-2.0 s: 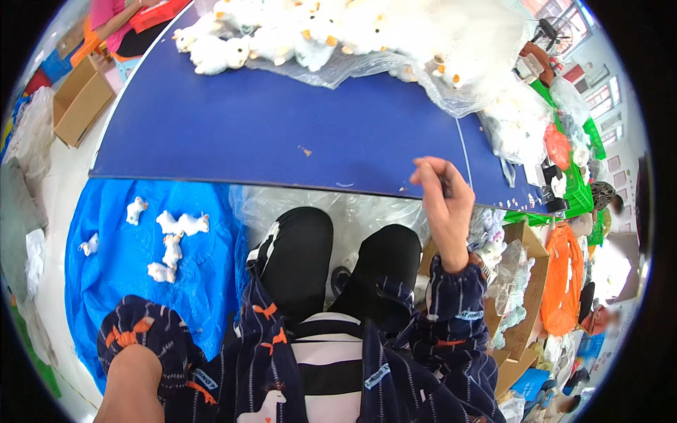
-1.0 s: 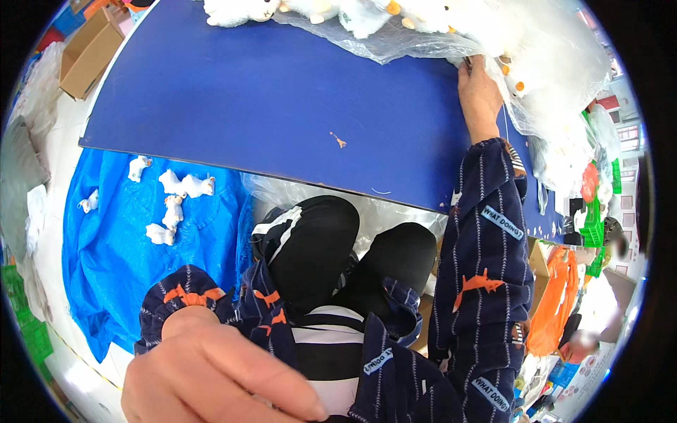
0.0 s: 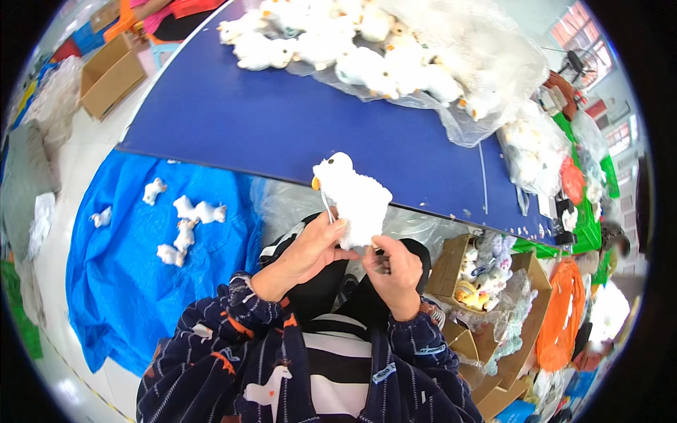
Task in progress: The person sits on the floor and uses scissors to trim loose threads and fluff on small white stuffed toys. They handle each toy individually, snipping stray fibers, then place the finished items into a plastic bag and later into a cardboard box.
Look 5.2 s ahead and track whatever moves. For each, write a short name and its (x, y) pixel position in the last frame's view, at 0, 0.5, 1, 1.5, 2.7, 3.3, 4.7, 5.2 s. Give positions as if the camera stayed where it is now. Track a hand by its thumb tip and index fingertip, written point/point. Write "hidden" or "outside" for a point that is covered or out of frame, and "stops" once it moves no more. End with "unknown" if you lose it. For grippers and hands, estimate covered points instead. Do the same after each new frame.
small metal thread scissors: (382, 260) (365, 273) (361, 281) (374, 270) (363, 261) (343, 269) (327, 263) (322, 260)
white plush lamb: (354, 199) (315, 241) (310, 255) (320, 254) (318, 253) (299, 251) stops
left hand: (341, 218)/(353, 204) (310, 245)/(327, 223) (316, 265)/(317, 244) (319, 274)/(310, 243) (300, 237)/(318, 234) (290, 230)/(309, 227) (285, 229)/(305, 225) (291, 231)/(311, 228)
right hand: (371, 249)/(378, 237) (341, 269)/(350, 253) (336, 279)/(341, 268) (345, 271)/(344, 265) (335, 267)/(337, 245) (323, 269)/(327, 261) (332, 271)/(332, 242) (328, 269)/(327, 248)

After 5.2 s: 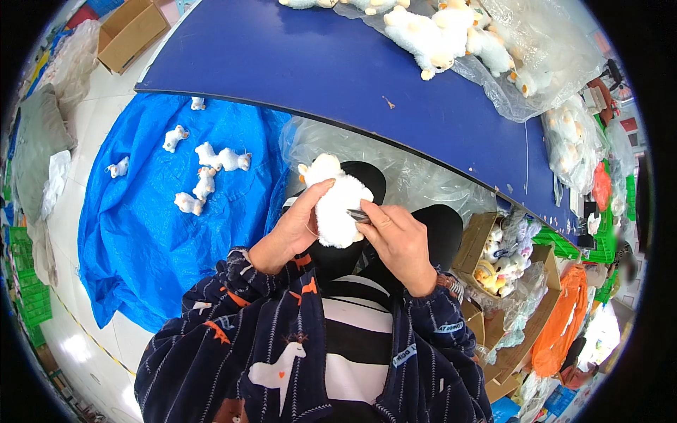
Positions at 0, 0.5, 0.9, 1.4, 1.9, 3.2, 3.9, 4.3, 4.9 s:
small metal thread scissors: (360, 216) (358, 232) (453, 122) (445, 88) (439, 109) (446, 139) (446, 152) (451, 146) (436, 134)
white plush lamb: (337, 203) (314, 196) hidden hidden hidden (250, 160) stops
white plush lamb: (418, 40) (418, 40) (418, 40) (419, 41) (429, 59) (398, 101) (402, 91) (404, 103) (407, 107)
left hand: (327, 180)/(348, 180) (309, 193)/(316, 177) (240, 157)/(230, 130) (404, 103)/(410, 81) (403, 114)/(420, 79) (391, 86)/(398, 85) (398, 70)/(397, 75) (404, 65)/(401, 78) (411, 71)/(404, 77)
right hand: (364, 226)/(367, 202) (347, 233)/(354, 224) (436, 116)/(445, 101) (438, 90)/(445, 75) (425, 108)/(444, 90) (418, 136)/(421, 112) (406, 159)/(418, 137) (435, 155)/(448, 104) (439, 151)/(449, 113)

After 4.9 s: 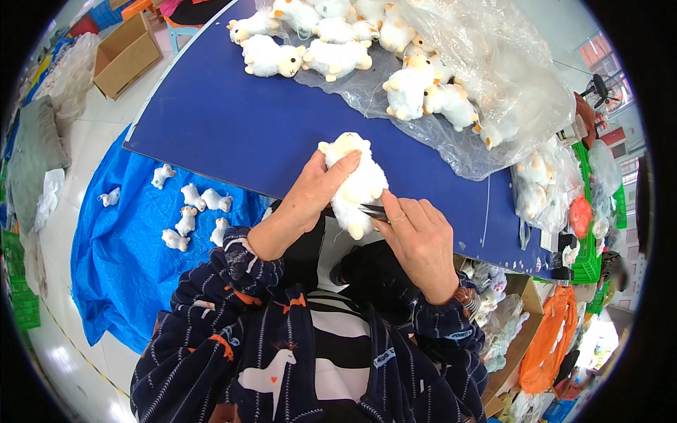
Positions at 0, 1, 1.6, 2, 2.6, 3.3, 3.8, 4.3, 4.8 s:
small metal thread scissors: (376, 213) hidden (560, 189) (602, 183) hidden hidden (534, 319) (510, 250) hidden
white plush lamb: hidden hidden hidden hidden (528, 177) (513, 183) (507, 195) (451, 186) (372, 175)
small clear plastic bag of plush toys: (545, 186) (545, 186) (545, 186) (555, 167) (541, 197) (530, 220) (520, 219) (501, 201) (494, 198)
left hand: (356, 152)/(356, 150) (339, 153)/(344, 145) (162, 178)/(141, 161) (242, 178)/(243, 155) (350, 242)/(363, 223) (498, 204)/(511, 180) (496, 207)/(507, 179) (452, 209)/(456, 178) (366, 188)/(371, 149)
right hand: (380, 226)/(388, 194) (357, 242)/(354, 224) (549, 182)/(565, 184) (596, 167)/(590, 166) (520, 260)/(523, 252) (488, 289)/(492, 295) (511, 326)/(523, 290) (498, 243)/(518, 233) (513, 244)/(538, 240)

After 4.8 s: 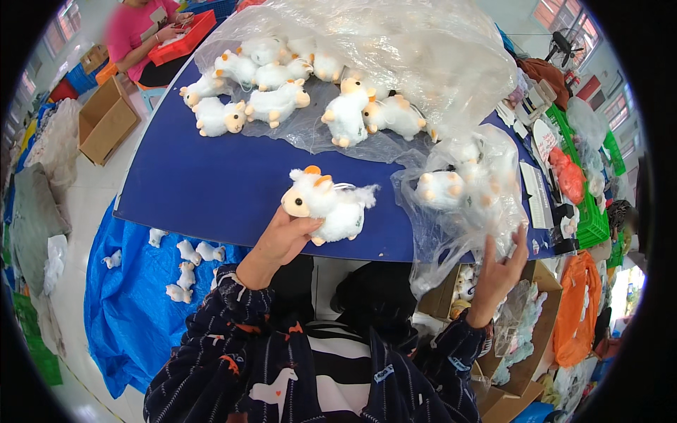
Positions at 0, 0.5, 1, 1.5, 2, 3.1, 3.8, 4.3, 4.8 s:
small metal thread scissors: hidden hidden hidden (517, 223) (495, 208) (512, 256) (497, 264) (473, 298) (489, 325)
white plush lamb: (327, 206) (330, 234) (359, 255) (406, 208) (448, 161) (446, 176) (477, 215) (477, 205) (472, 214)
small clear plastic bag of plush toys: (468, 196) (469, 197) (469, 197) (473, 192) (478, 201) (475, 207) stops
left hand: (319, 220)/(322, 181) (327, 264)/(334, 226) (351, 280)/(370, 247) (400, 243)/(418, 188) (454, 181)/(447, 149) (453, 194)/(445, 157) (458, 224)/(490, 207) (460, 208)/(492, 195) (456, 220)/(488, 207)
right hand: (494, 238)/(521, 226) (359, 262)/(364, 235) (366, 294)/(371, 267) (505, 220)/(526, 199) (490, 210)/(513, 191) (500, 243)/(516, 236) (485, 251)/(506, 243) (465, 280)/(459, 275) (472, 309)/(484, 290)

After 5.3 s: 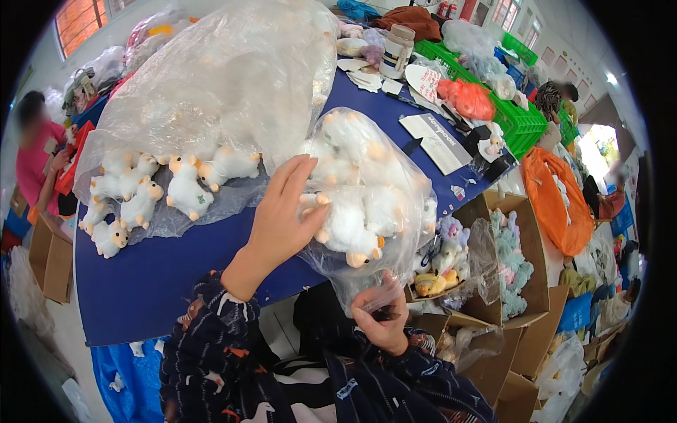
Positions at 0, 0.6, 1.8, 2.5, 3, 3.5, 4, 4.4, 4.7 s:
small metal thread scissors: (383, 312) (434, 297) (375, 140) (442, 194) (558, 113) (386, 99) (397, 107) (386, 106) (379, 106)
white plush lamb: (348, 225) (352, 225) (331, 234) (334, 227) hidden hidden hidden hidden hidden
small clear plastic bag of plush toys: (365, 196) (355, 197) (339, 191) (353, 188) (380, 170) (394, 225) (387, 224) (368, 226) (373, 217)
left hand: (325, 205)/(319, 173) (258, 116)/(278, 134) (236, 145)/(270, 145) (234, 68)/(268, 74) outside (389, 122)/(381, 125) (339, 90)/(363, 113) (316, 99)/(323, 98) (350, 134)/(357, 120)
right hand: (351, 313)/(381, 269) (407, 287)/(418, 258) (354, 157)/(364, 153) (431, 197)/(428, 180) (548, 100)/(549, 87) (379, 110)/(369, 76) (389, 120)/(381, 109) (354, 172)/(361, 146) (380, 126)/(354, 104)

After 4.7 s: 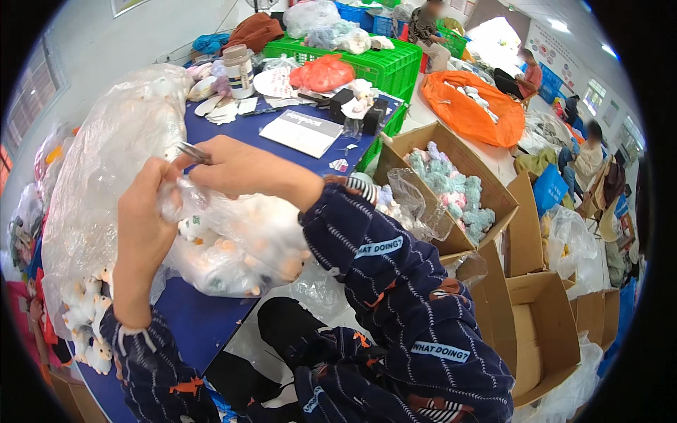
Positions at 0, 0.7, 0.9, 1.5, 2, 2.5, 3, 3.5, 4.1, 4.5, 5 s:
small metal thread scissors: (194, 153) (245, 116) (249, 116) (268, 103) (219, 183) (235, 206) (217, 178) (213, 185) (362, 247) (431, 272) (487, 291)
small clear plastic bag of plush toys: (235, 243) (235, 231) (234, 229) (243, 226) (251, 237) (260, 235) (248, 231) (250, 234) (315, 155) (479, 208) (446, 307)
left hand: (180, 192)/(175, 180) (178, 198)/(173, 201) (172, 209)/(168, 211) (166, 194)/(188, 183) (209, 190)/(227, 204) (204, 201)/(205, 193) (194, 193)/(193, 190) (200, 202)/(194, 201) (146, 277)/(137, 258) (142, 297)/(142, 283) (170, 287)/(168, 281)
right hand: (198, 171)/(179, 163) (226, 136)/(225, 136) (231, 135)/(234, 134) (250, 120)/(248, 121) (222, 194)/(214, 190) (235, 214)/(240, 210) (218, 196)/(206, 194) (217, 195)/(213, 194) (344, 79)/(336, 94) (527, 170)/(531, 149) (478, 282)/(473, 282)

